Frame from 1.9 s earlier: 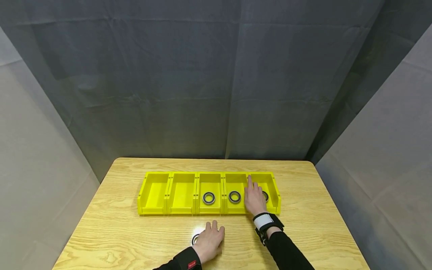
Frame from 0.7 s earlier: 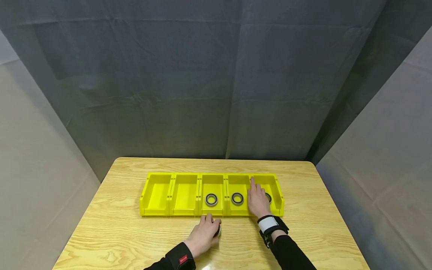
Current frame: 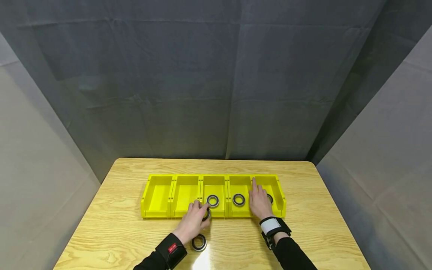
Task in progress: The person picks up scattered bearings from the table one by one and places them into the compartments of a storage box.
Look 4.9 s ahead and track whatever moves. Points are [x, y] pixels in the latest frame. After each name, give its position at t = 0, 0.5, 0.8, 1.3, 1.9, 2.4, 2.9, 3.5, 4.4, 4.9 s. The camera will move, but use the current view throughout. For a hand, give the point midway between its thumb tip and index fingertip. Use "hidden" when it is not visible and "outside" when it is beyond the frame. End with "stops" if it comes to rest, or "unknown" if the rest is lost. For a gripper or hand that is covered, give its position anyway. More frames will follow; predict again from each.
black and silver ring bearing: [205, 214] [195, 203] [191, 199] [189, 198] [185, 195] [184, 192] [189, 195] [190, 201] stops
left hand: [212, 212] [202, 202] [198, 197] [197, 195] [192, 193] [191, 190] [196, 192] [195, 201] [196, 199] [196, 192]

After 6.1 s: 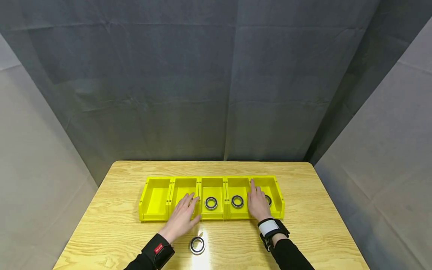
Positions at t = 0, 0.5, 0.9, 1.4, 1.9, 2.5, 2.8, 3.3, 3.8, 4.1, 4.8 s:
left hand: [201, 205] [208, 215] [209, 223] [210, 231] [209, 233] [209, 237] stops

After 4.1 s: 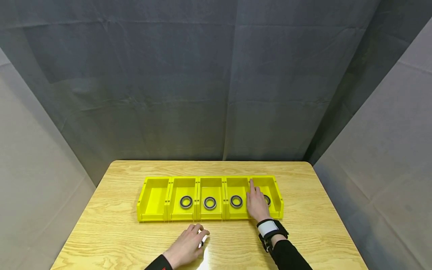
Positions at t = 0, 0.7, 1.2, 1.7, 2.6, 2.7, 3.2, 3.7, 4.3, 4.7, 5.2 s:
black and silver ring bearing: [196, 245] [196, 245] [196, 245] [197, 245] [196, 245] [196, 245] [191, 239] [177, 215] [156, 196] [153, 196] [158, 200]
left hand: [208, 240] [208, 240] [208, 241] [209, 243] [206, 248] [206, 248] [200, 241] [186, 216] [164, 195] [163, 195] [165, 201]

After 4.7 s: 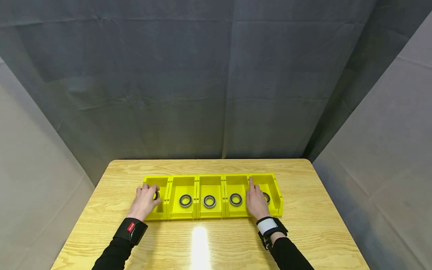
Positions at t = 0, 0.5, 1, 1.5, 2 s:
black and silver ring bearing: [153, 195] [157, 199] [158, 203] stops
left hand: [162, 194] [164, 200] stops

